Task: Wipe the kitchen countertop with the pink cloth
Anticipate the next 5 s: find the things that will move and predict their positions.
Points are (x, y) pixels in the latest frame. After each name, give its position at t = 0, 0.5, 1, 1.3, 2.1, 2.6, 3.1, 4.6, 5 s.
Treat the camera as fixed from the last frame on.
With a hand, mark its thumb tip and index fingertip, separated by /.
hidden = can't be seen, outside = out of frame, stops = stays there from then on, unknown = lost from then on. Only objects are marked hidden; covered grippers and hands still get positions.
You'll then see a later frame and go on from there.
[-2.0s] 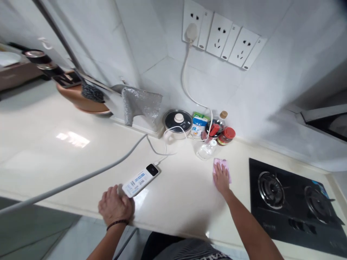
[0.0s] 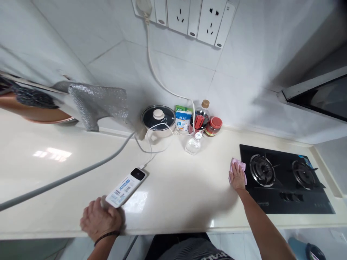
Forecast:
pink cloth: (237, 170) (229, 150) (211, 151) (237, 168) (195, 189) (233, 205) (172, 209) (178, 146) (167, 176)
right hand: (231, 172)/(232, 163) (222, 149)/(225, 143) (203, 155)/(202, 147) (229, 168)/(231, 160) (186, 200)/(184, 186) (224, 205)/(230, 194) (160, 229)/(157, 211) (169, 152)/(170, 143) (157, 191)/(153, 179)

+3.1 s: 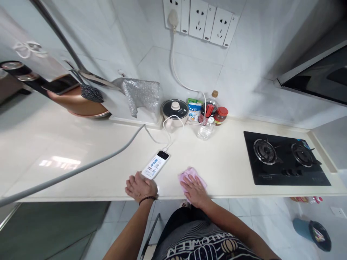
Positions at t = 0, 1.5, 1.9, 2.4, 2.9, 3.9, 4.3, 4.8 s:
pink cloth: (192, 180) (190, 134) (184, 156) (201, 145) (195, 136) (211, 172) stops
white power bank with cable: (156, 165) (156, 165) (156, 165) (156, 165) (156, 165) (156, 165) (159, 163) (123, 163)
left hand: (146, 179)/(138, 172) (143, 181)/(137, 175) (142, 180)/(137, 174) (143, 180)/(136, 174) (143, 181)/(137, 175) (142, 180)/(133, 175) (159, 170)/(152, 158) (128, 167)/(117, 164)
right hand: (184, 193)/(181, 182) (184, 138)/(183, 131) (178, 168)/(174, 158) (196, 151)/(193, 144) (190, 138)/(194, 131) (207, 182)/(203, 172) (204, 177)/(203, 166) (204, 176)/(206, 165)

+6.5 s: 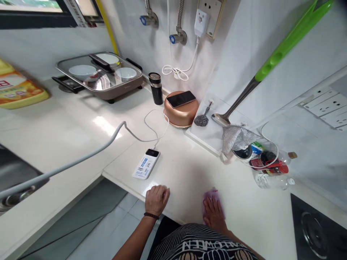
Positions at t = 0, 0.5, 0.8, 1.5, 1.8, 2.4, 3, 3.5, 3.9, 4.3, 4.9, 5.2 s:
pink cloth: (213, 203) (208, 167) (199, 196) (171, 182) (166, 184) (167, 185) (179, 182) (217, 187) (172, 152) (224, 178) (191, 152) (175, 165)
clear plastic bottle with white cap: (274, 181) (274, 181) (274, 181) (274, 181) (273, 180) (232, 195) (262, 191) (266, 193) stops
left hand: (168, 189)/(166, 193) (167, 189)/(166, 193) (188, 191)/(189, 185) (174, 182)/(175, 172) (169, 185)/(169, 181) (169, 185)/(170, 179) (186, 185)/(180, 176) (221, 195)/(222, 183) (179, 153)/(171, 146) (229, 185)/(227, 173) (197, 157)/(193, 147) (181, 168)/(174, 158)
right hand: (206, 218)/(203, 203) (201, 174)/(202, 163) (192, 209)/(190, 195) (269, 183)/(285, 181) (271, 179)/(281, 178) (232, 200)/(229, 184) (260, 193)/(271, 186) (246, 219)/(253, 208) (243, 223)/(246, 212) stops

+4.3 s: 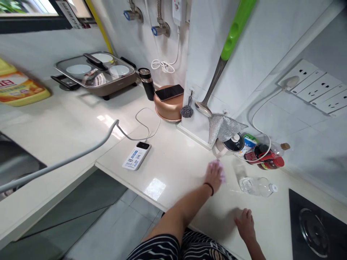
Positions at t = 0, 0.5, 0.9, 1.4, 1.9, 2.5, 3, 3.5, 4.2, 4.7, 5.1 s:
pink cloth: (216, 172) (183, 146) (165, 158) (209, 199) (151, 180) (230, 212) (200, 158) (224, 203) (229, 214) (267, 231) (214, 209)
left hand: (221, 179)/(220, 167) (188, 150)/(185, 141) (172, 161)/(165, 152) (213, 215)/(215, 196) (160, 182)/(150, 173) (232, 230)/(237, 212) (205, 162)/(201, 152) (229, 220)/(231, 202) (169, 184)/(168, 175) stops
right hand: (237, 218)/(241, 210) (236, 217)/(241, 210) (234, 217)/(239, 209) (236, 217)/(241, 208) (237, 217)/(243, 208) (238, 218)/(241, 206) (237, 218)/(244, 209) (237, 218)/(243, 207) (217, 218)/(217, 203) (259, 226)/(266, 222) (205, 219)/(203, 204)

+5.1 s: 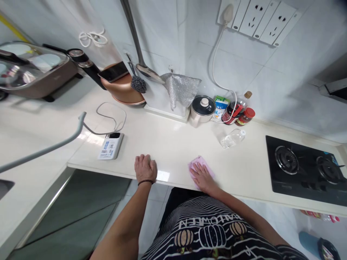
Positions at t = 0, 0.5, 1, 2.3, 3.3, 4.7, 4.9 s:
pink cloth: (201, 169) (247, 182) (183, 174) (156, 159) (141, 160) (181, 162) (181, 161)
clear plastic bottle with white cap: (233, 138) (233, 138) (233, 138) (233, 138) (225, 137) stops
left hand: (153, 161)/(149, 155) (153, 161)/(149, 155) (152, 162)/(149, 156) (144, 170)/(148, 159) (148, 167)/(148, 156) (135, 163)/(136, 157) (135, 164)/(135, 157)
right hand: (194, 178)/(190, 169) (245, 191)/(239, 183) (180, 186)/(172, 182) (147, 161)/(151, 152) (220, 140)/(231, 133) (208, 154)/(215, 150) (185, 166)/(188, 155)

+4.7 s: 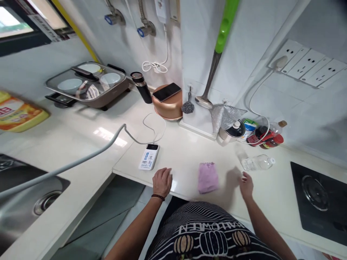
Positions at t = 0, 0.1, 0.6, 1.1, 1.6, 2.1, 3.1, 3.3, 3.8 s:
pink cloth: (208, 178) (208, 177) (215, 150) (184, 160) (191, 139) (225, 162) (232, 175) (223, 160) (186, 160)
right hand: (237, 174)/(241, 171) (214, 183)/(216, 173) (210, 155)/(209, 147) (184, 168)/(177, 162) (186, 144)/(183, 137) (218, 165)/(220, 155) (225, 178)/(226, 167) (215, 160)/(220, 154) (183, 170)/(178, 160)

